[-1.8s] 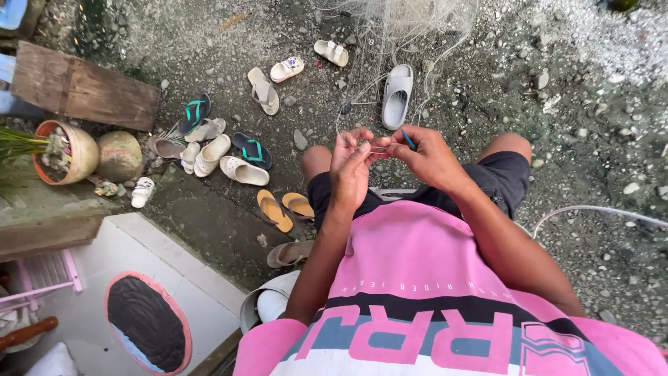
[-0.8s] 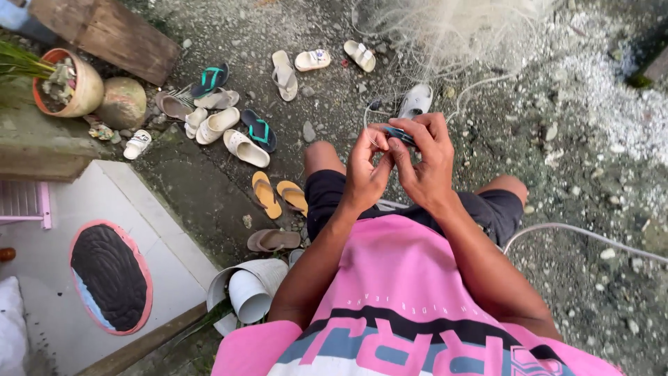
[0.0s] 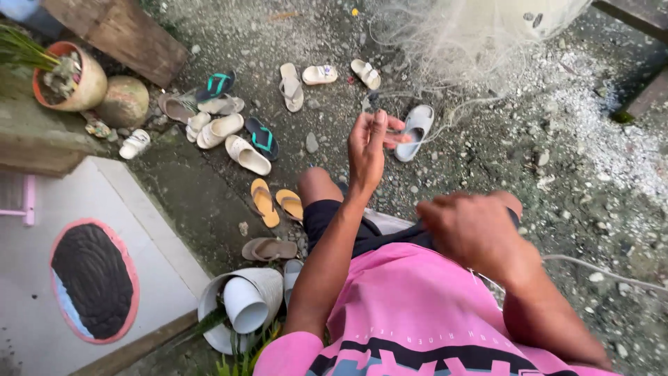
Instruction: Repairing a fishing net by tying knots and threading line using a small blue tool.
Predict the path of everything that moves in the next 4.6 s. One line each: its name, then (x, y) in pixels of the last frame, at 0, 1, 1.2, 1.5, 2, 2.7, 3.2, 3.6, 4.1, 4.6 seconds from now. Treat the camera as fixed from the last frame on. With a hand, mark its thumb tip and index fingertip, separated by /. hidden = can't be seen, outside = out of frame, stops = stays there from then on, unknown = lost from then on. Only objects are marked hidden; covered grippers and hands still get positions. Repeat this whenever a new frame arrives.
small blue netting needle: (397, 212) (479, 118) (546, 133) (474, 133) (404, 132) (403, 142) (411, 130) (462, 131) (466, 122) (456, 132)
fishing net edge line: (388, 134) (384, 137) (382, 138) (377, 135) (358, 120) (372, 139) (373, 129) (368, 129) stops
left hand: (382, 116)/(388, 127) (390, 134)/(371, 135) (390, 137)/(373, 135) (371, 114)/(363, 127) (371, 112)/(359, 133) (372, 112)/(380, 129) (393, 129)/(370, 128) (377, 128)/(360, 126) (376, 126)/(355, 123) (373, 127)/(351, 126)
right hand: (429, 222)/(432, 222) (482, 121)/(465, 109) (551, 137)/(547, 132) (467, 225)/(459, 244) (402, 133)/(404, 129) (407, 142)/(407, 129) (410, 133)/(403, 122) (446, 154)/(455, 128) (442, 117)/(434, 107) (429, 130)/(424, 133)

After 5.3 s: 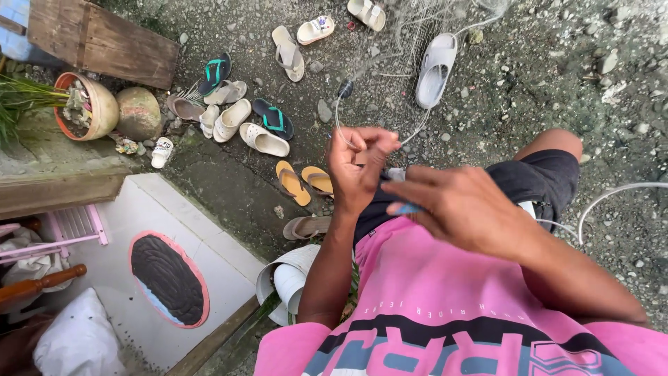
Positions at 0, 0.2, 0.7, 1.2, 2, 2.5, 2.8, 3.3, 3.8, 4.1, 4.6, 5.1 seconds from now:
small blue netting needle: (409, 209) (475, 116) (401, 134) (409, 124) (428, 111) (412, 121) (404, 256) (371, 263) (403, 123) (365, 135) (332, 123) (316, 140)
fishing net edge line: (376, 149) (375, 152) (367, 143) (373, 134) (386, 135) (389, 112) (378, 125) (360, 132) (364, 134) (380, 119) (339, 109) (329, 131)
left hand: (384, 144)/(362, 147) (372, 134)/(356, 145) (378, 131)/(363, 141) (385, 124)/(369, 134) (396, 129)/(381, 128) (402, 116)/(387, 111) (382, 116)/(367, 119) (363, 114)/(338, 113) (362, 153)/(356, 120) (362, 114)/(391, 109) (307, 100)/(328, 85) (291, 112)/(311, 123)
right hand: (397, 204)/(385, 179) (441, 149)/(438, 70) (401, 119)/(396, 114) (413, 113)/(414, 101) (431, 87)/(425, 60) (395, 140)/(391, 112) (400, 234)/(402, 231) (388, 254)/(357, 235) (407, 131)/(401, 105) (380, 151)/(377, 140) (437, 215)/(438, 207) (422, 183)/(425, 179)

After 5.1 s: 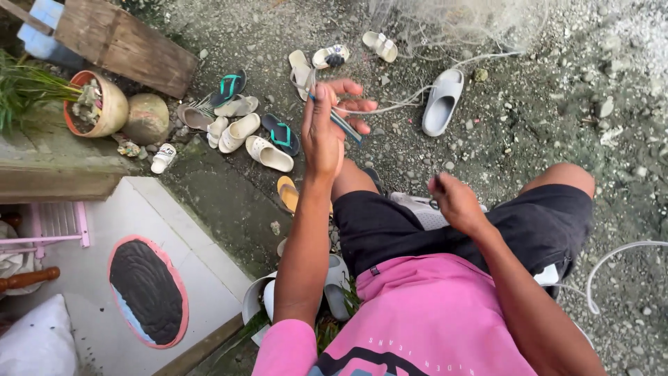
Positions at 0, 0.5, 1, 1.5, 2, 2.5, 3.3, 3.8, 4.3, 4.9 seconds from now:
small blue netting needle: (338, 120) (348, 130) (357, 129) (360, 131) (358, 131) (361, 122) (362, 116) (349, 100) (383, 117) (424, 103)
fishing net edge line: (353, 112) (363, 121) (368, 121) (372, 122) (372, 124) (376, 123) (376, 113) (364, 95) (363, 77) (391, 122)
small dark-handled scissors: (437, 184) (407, 110) (399, 102) (397, 109) (408, 100) (440, 152) (448, 136) hidden hidden hidden
left hand: (317, 88)/(335, 104) (333, 99)/(349, 117) (346, 103)/(360, 121) (350, 104)/(363, 121) (349, 103)/(373, 104) (350, 95)/(361, 114) (348, 86)/(365, 101) (328, 69)/(341, 88) (363, 88)/(377, 105) (388, 114)/(367, 109)
right hand: (431, 195)/(434, 190) (413, 118)/(401, 107) (402, 107)/(388, 103) (400, 107)/(385, 110) (403, 104)/(402, 105) (409, 142)/(403, 132) (437, 119)/(436, 119) (430, 221)/(428, 218) (387, 125)/(391, 98) (437, 106)/(423, 98)

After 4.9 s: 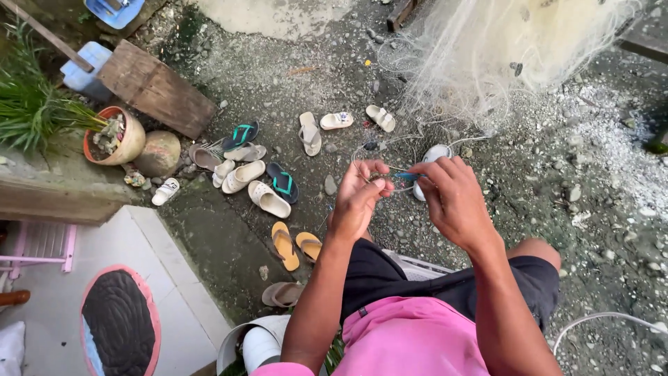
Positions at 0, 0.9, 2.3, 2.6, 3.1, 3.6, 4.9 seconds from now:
small blue netting needle: (411, 176) (379, 180) (454, 198) (411, 171) (388, 181) (440, 183) (430, 150)
fishing net edge line: (384, 187) (370, 172) (369, 182) (364, 184) (364, 171) (367, 173) (374, 181)
left hand: (382, 181)/(365, 175) (386, 175)/(370, 171) (389, 193)/(360, 176) (366, 171)/(355, 176) (373, 171)/(365, 174) (371, 174)/(362, 170) (383, 180)/(363, 176)
right hand: (421, 180)/(411, 172) (380, 200)/(378, 193) (423, 194)/(431, 187) (403, 173)/(398, 161) (388, 180)/(382, 168) (423, 191)/(422, 190) (408, 141)/(433, 158)

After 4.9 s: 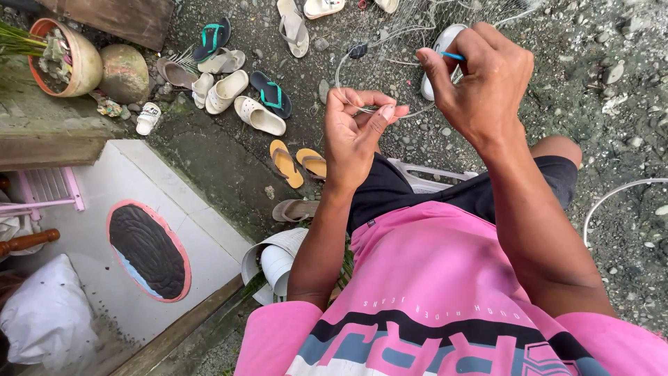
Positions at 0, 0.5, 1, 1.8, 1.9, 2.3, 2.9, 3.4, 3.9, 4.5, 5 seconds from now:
small blue netting needle: (452, 56) (449, 51) (533, 123) (459, 130) (453, 127) (422, 131) (417, 129) (408, 131) (416, 124) (394, 114) (407, 120)
fishing net edge line: (376, 113) (376, 110) (372, 115) (374, 128) (376, 128) (373, 130) (377, 126) (375, 130) (379, 127) (372, 102) (378, 107)
left hand: (387, 111)/(361, 107) (389, 110)/(361, 106) (381, 117)/(358, 110) (349, 123)/(351, 112) (357, 128)/(353, 118) (372, 135)/(368, 125) (319, 114)/(369, 116) (294, 113)/(369, 117) (291, 111)/(373, 117) (307, 110)/(381, 107) (326, 101)/(379, 107)
right hand: (422, 45)/(456, 69) (420, 34)/(453, 65) (470, 120)/(473, 93) (461, 137)/(440, 122) (448, 133)/(436, 118) (413, 131)/(413, 124) (408, 124)/(410, 118) (394, 123)/(393, 115) (400, 122)/(401, 117) (379, 109)/(373, 90) (389, 162)/(383, 143)

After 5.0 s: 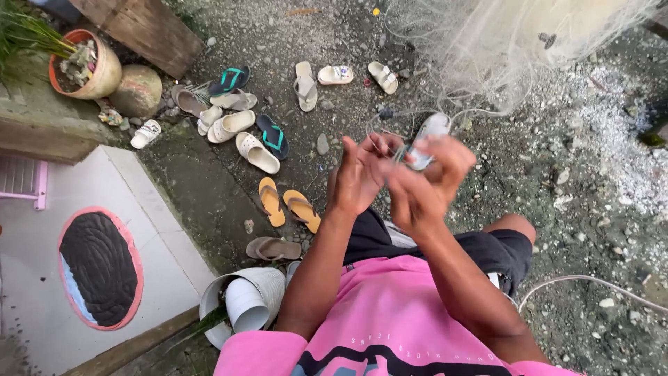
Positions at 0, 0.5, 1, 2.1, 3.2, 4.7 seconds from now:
small blue netting needle: (413, 158) (462, 194) (524, 155) (533, 143) (605, 153) (410, 153)
fishing net edge line: (384, 153) (387, 163) (389, 169) (392, 177) (399, 170) (394, 159)
left hand: (343, 139)/(384, 154) (396, 169)/(379, 164) (400, 175)/(377, 172) (401, 179)/(384, 172) (397, 166)/(389, 162) (412, 173)/(403, 164)
right hand: (395, 188)/(391, 173) (438, 202)/(434, 192) (519, 153)/(508, 156) (515, 139)/(508, 122) (604, 153)/(599, 141) (414, 153)/(402, 145)

